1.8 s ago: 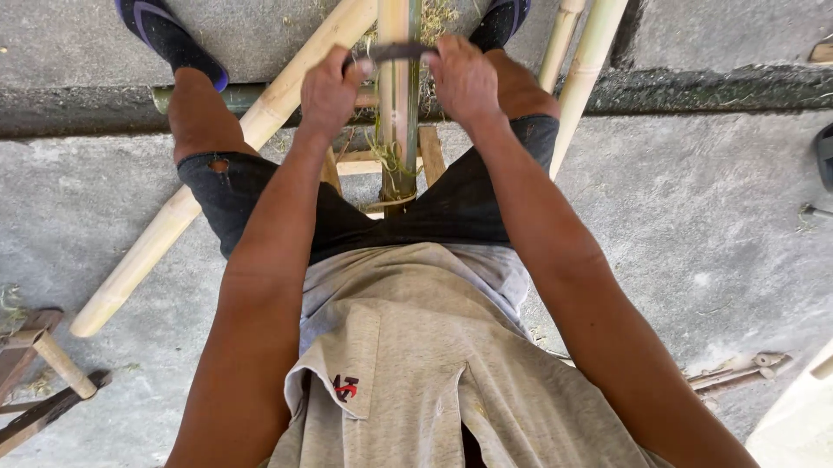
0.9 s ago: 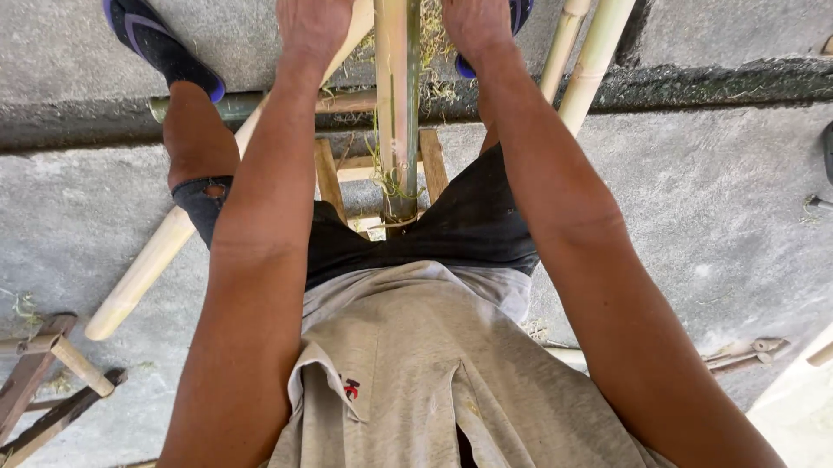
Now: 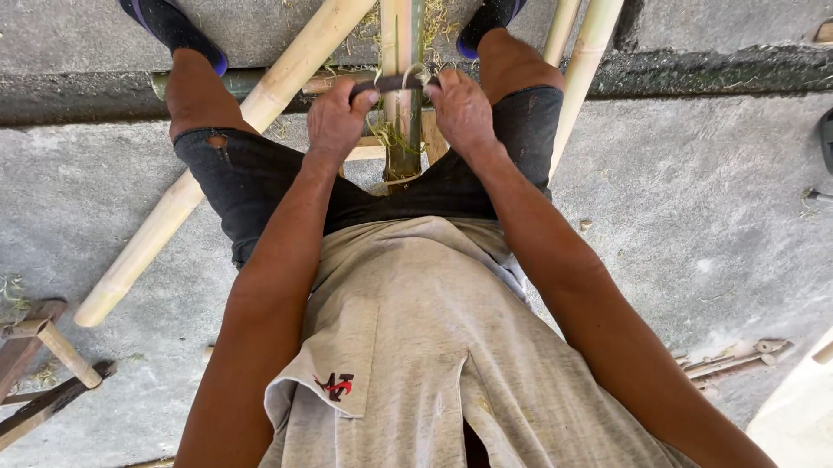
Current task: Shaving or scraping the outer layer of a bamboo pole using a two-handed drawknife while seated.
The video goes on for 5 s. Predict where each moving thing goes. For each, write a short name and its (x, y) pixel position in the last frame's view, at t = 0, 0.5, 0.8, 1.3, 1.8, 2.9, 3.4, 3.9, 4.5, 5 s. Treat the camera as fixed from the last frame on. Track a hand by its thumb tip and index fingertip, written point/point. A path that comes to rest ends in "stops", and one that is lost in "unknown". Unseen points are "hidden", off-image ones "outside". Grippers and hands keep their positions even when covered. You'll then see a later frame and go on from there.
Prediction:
curved dark metal blade: (394, 82) (397, 103) outside outside outside (385, 85) (391, 102) (388, 122) (385, 115) (380, 99)
left hand: (372, 89)/(362, 98) (375, 112)/(362, 117) (373, 9)/(356, 17) outside/(358, 7) (367, 7)/(357, 20) (368, 93)/(361, 102) (373, 113)/(360, 115) (367, 118)/(363, 124) (369, 126)/(356, 125) (368, 104)/(357, 115)
right hand: (430, 87)/(445, 89) (428, 111)/(444, 112) outside outside (422, 2)/(440, 8) (420, 88)/(439, 95) (428, 109)/(439, 106) (426, 116)/(438, 118) (419, 120)/(432, 118) (415, 106)/(430, 104)

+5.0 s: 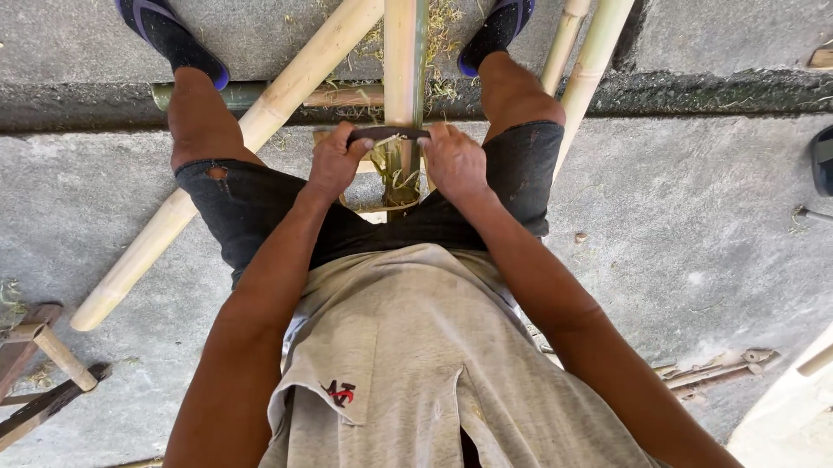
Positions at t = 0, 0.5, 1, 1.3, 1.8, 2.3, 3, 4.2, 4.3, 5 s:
curved dark metal blade: (387, 133) (389, 144) (318, 87) (317, 96) (270, 82) (260, 46) outside outside (402, 9) outside
partly shaved green bamboo pole: (404, 75) (404, 75) (404, 75) (404, 75) (404, 75) (404, 75) outside outside (411, 3) (405, 2)
left hand: (374, 137)/(362, 145) (371, 148)/(362, 149) (309, 136)/(311, 149) (308, 140)/(309, 153) (280, 131)/(286, 139) (269, 97)/(275, 109) (368, 6)/outside outside outside outside
right hand: (421, 141)/(436, 139) (425, 151)/(439, 150) (400, 178)/(398, 132) (401, 186)/(403, 191) (384, 176)/(384, 125) outside (385, 51)/(430, 28) (384, 57)/(431, 33) (382, 51)/(431, 24) (377, 62)/(423, 34)

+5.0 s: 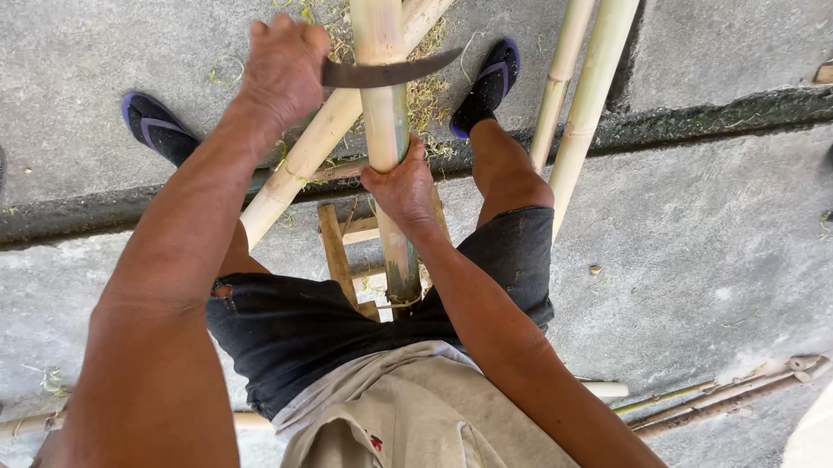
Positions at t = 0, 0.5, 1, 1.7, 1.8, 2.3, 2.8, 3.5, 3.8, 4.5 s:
curved dark metal blade: (375, 75) (373, 81) (394, 119) (377, 75) (380, 97) (390, 103) (390, 86) (373, 99) (376, 93) (379, 89)
left hand: (323, 69)/(317, 68) (331, 72)/(320, 75) (347, 86)/(339, 87) (336, 61)/(322, 61) (338, 91)/(332, 92) (339, 78)/(335, 77) (326, 72)/(335, 60) (331, 67)/(323, 81) (337, 58)/(328, 71) (333, 63)/(335, 71)
right hand: (368, 171)/(408, 135) (367, 170)/(408, 133) (370, 167)/(406, 132) (369, 173)/(412, 137) (369, 169)/(412, 134) (371, 168)/(413, 130) (414, 129)/(439, 118) (448, 75)/(435, 90) (454, 71)/(445, 91) (445, 72)/(428, 89)

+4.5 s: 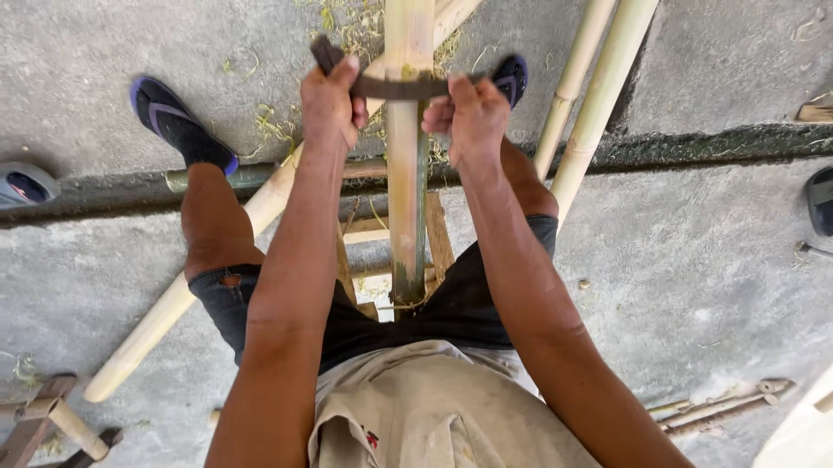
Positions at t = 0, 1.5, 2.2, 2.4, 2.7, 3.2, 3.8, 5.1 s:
curved dark metal blade: (394, 88) (392, 90) (392, 90) (389, 113) (392, 97) (391, 83) (394, 84) (384, 74)
left hand: (352, 61)/(353, 69) (354, 66)/(341, 59) (359, 72)/(350, 76) (351, 92)/(345, 100) (353, 76)/(352, 85) (349, 57)/(347, 70) (351, 58)/(352, 71) (356, 52)/(344, 58)
right hand: (459, 76)/(442, 91) (460, 70)/(451, 83) (464, 62)/(456, 76) (457, 93)/(452, 112) (462, 75)/(449, 94) (460, 81)/(455, 94) (454, 86)/(444, 102) (459, 72)/(449, 77)

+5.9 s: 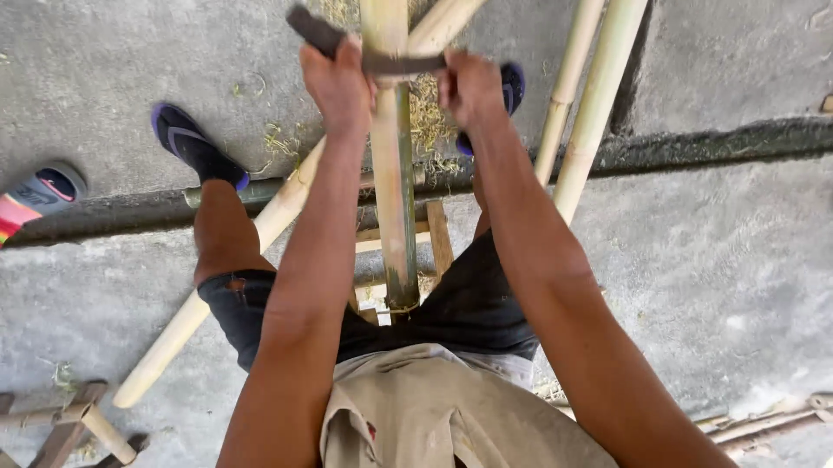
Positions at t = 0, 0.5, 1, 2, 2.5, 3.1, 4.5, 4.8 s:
curved dark metal blade: (381, 65) (387, 116) (384, 116) (383, 107) (384, 102) (384, 80) (390, 78) (386, 97)
left hand: (353, 50)/(341, 51) (352, 83)/(342, 84) (352, 89)/(340, 91) (343, 78)/(339, 85) (346, 78)/(347, 83) (337, 56)/(333, 61) (356, 98)/(341, 102) (354, 99)/(341, 106)
right hand: (452, 69)/(437, 77) (454, 86)/(443, 96) (448, 84)/(445, 96) (445, 91)/(441, 101) (447, 87)/(438, 102) (439, 84)/(459, 94) (438, 63)/(435, 61) (435, 79)/(432, 77)

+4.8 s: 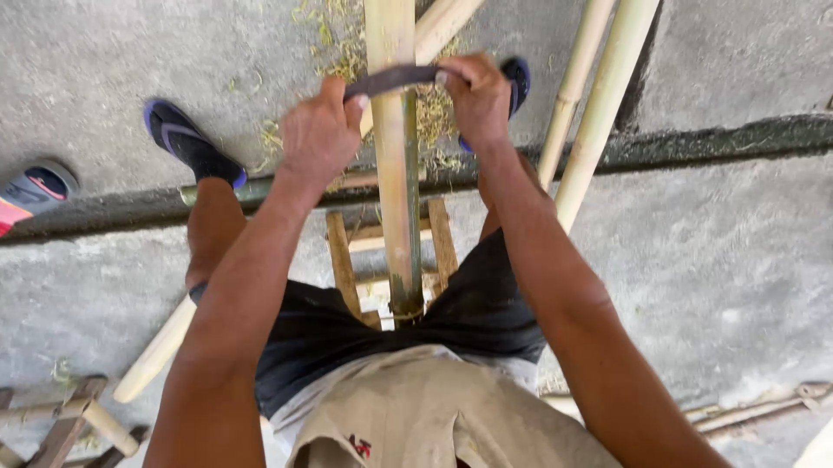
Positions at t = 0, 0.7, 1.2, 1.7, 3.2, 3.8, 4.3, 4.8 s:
curved dark metal blade: (391, 78) (392, 66) (388, 75) (386, 81) (385, 83) (380, 93) (284, 184) (283, 175)
left hand: (358, 80)/(344, 87) (355, 81)/(344, 86) (351, 83)/(343, 92) (355, 93)/(346, 104) (350, 97)/(343, 105) (356, 110)/(341, 121) (283, 219)/(290, 231) (284, 210)/(292, 221)
right hand: (441, 59)/(438, 57) (456, 45)/(449, 46) (456, 49)/(447, 48) (453, 65)/(445, 64) (431, 65)/(432, 60) (442, 78)/(439, 78) (368, 143)/(363, 97) (359, 82)/(367, 51)

